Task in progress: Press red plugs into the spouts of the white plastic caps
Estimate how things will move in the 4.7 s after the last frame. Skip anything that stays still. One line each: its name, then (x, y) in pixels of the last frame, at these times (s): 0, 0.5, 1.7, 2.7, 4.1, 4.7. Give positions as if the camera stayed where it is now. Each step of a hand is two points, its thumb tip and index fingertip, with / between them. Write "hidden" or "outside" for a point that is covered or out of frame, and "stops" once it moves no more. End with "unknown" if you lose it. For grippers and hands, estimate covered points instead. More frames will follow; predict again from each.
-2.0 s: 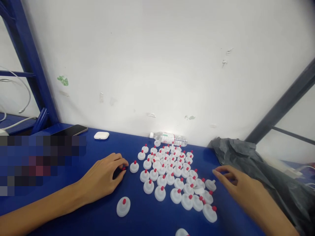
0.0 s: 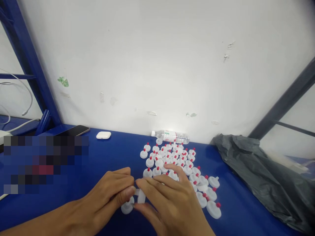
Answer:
white plastic spout cap: (141, 195) (224, 163) (221, 183) stops
white plastic spout cap: (127, 206) (127, 206) (134, 202) (197, 177) (223, 201) (223, 201)
white plastic spout cap: (188, 231) (188, 231) (188, 231) (188, 231) (187, 234) (168, 209)
bunch of small red plugs: hidden hidden hidden (124, 186) (132, 178) hidden
left hand: (128, 185)/(125, 203) (134, 179)/(132, 184) (132, 193)/(126, 202) (119, 152)/(106, 171) (132, 181)/(133, 183) (133, 180)/(137, 178)
right hand: (143, 193)/(140, 183) (219, 161)/(221, 160) (208, 162)/(206, 162) (190, 184)/(189, 170) outside (168, 212)/(162, 211)

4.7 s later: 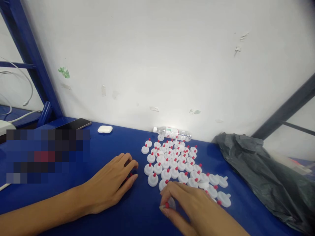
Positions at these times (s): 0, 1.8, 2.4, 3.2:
white plastic spout cap: (169, 205) (259, 202) (243, 201) (243, 201)
left hand: (134, 175)/(137, 173) (135, 180)/(136, 184) (133, 180)/(136, 183) (131, 175)/(141, 170)
right hand: (169, 207)/(163, 206) (251, 193)/(254, 194) (228, 190)/(222, 186) (195, 184)/(196, 187)

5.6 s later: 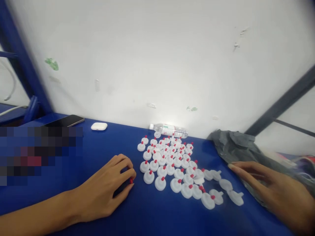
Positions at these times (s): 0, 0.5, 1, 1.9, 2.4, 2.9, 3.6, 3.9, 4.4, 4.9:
white plastic spout cap: (236, 197) (236, 197) (236, 197) (236, 197) (236, 197) (236, 197) (236, 197) (236, 197) (236, 197) (242, 196)
white plastic spout cap: (208, 201) (208, 201) (211, 196) (171, 210) (140, 221) (206, 174) (218, 181) (215, 182) stops
left hand: (129, 182)/(134, 185) (129, 180)/(134, 180) (131, 181)/(135, 179) (131, 212)/(141, 214) unknown

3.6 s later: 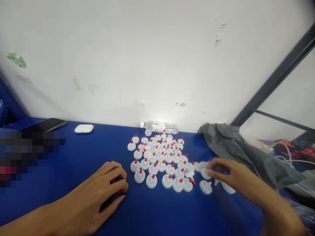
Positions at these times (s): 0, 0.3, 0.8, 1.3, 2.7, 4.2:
white plastic spout cap: (190, 173) (190, 173) (190, 173) (190, 173) (132, 185) (197, 175)
left hand: (120, 192)/(125, 198) (120, 191)/(123, 197) (122, 190)/(125, 195) (120, 190)/(125, 196) (119, 186)/(124, 184) (122, 190)/(129, 193)
right hand: (208, 171)/(208, 171) (215, 176)/(213, 168) (219, 174)/(213, 170) (226, 169)/(227, 175) (126, 196)/(132, 194) (199, 172)/(198, 175)

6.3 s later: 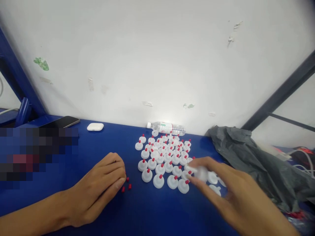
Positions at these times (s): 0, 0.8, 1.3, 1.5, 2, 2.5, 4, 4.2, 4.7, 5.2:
white plastic spout cap: (199, 174) (196, 191) stops
white plastic spout cap: (199, 171) (199, 171) (202, 168) (200, 160) (143, 212) (142, 205) (187, 156) (213, 159) (197, 172) (201, 174)
bunch of small red plugs: (127, 186) (131, 190) (131, 191) (128, 183) (128, 183) (128, 183) (128, 183) (128, 187) (133, 191) (131, 183)
left hand: (120, 183)/(123, 197) (130, 192)/(136, 196) (130, 192)/(136, 196) (130, 189)/(140, 186) (126, 205)/(133, 209) (123, 206)/(136, 205) (116, 176)/(127, 183) (131, 193)/(136, 201) (132, 193)/(136, 198) (130, 186)/(133, 191)
right hand: (190, 181)/(188, 169) (205, 170)/(202, 171) (204, 162)/(203, 164) (200, 156)/(200, 158) outside/(132, 195) (129, 219)/(132, 191) (188, 162)/(177, 154) (208, 157)/(206, 154) (203, 169)/(200, 173) (205, 169)/(201, 172)

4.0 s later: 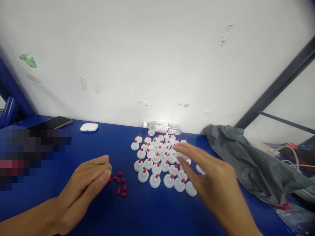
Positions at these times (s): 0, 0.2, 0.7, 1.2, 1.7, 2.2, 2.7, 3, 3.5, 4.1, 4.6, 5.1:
white plastic spout cap: (182, 155) (207, 158) (192, 171) (196, 172) hidden hidden hidden (195, 173) stops
white plastic spout cap: (180, 185) (180, 185) (180, 185) (180, 185) (180, 185) (184, 175) (167, 189) (165, 234) (159, 228) (144, 206) (140, 215) (135, 210)
bunch of small red plugs: (120, 184) (122, 189) (127, 193) (125, 185) (118, 168) (116, 170) stops
left hand: (110, 178)/(122, 185) (125, 195)/(132, 203) (127, 195)/(131, 199) (126, 187)/(128, 193) (122, 168)/(123, 171) (122, 170)/(123, 171) (122, 170)/(128, 167) (123, 193)/(134, 190) (121, 189)/(132, 193) (126, 213)/(126, 208) (125, 214)/(128, 218) (124, 215)/(122, 229)
right hand: (183, 162)/(173, 154) (203, 155)/(201, 152) (198, 167)/(195, 172) (200, 167)/(196, 171) (189, 177)/(188, 176) (189, 174)/(193, 180) (164, 179)/(155, 175) (148, 196)/(134, 180) (169, 233)/(160, 235) (133, 225)/(135, 196) outside/(132, 205) outside/(128, 201)

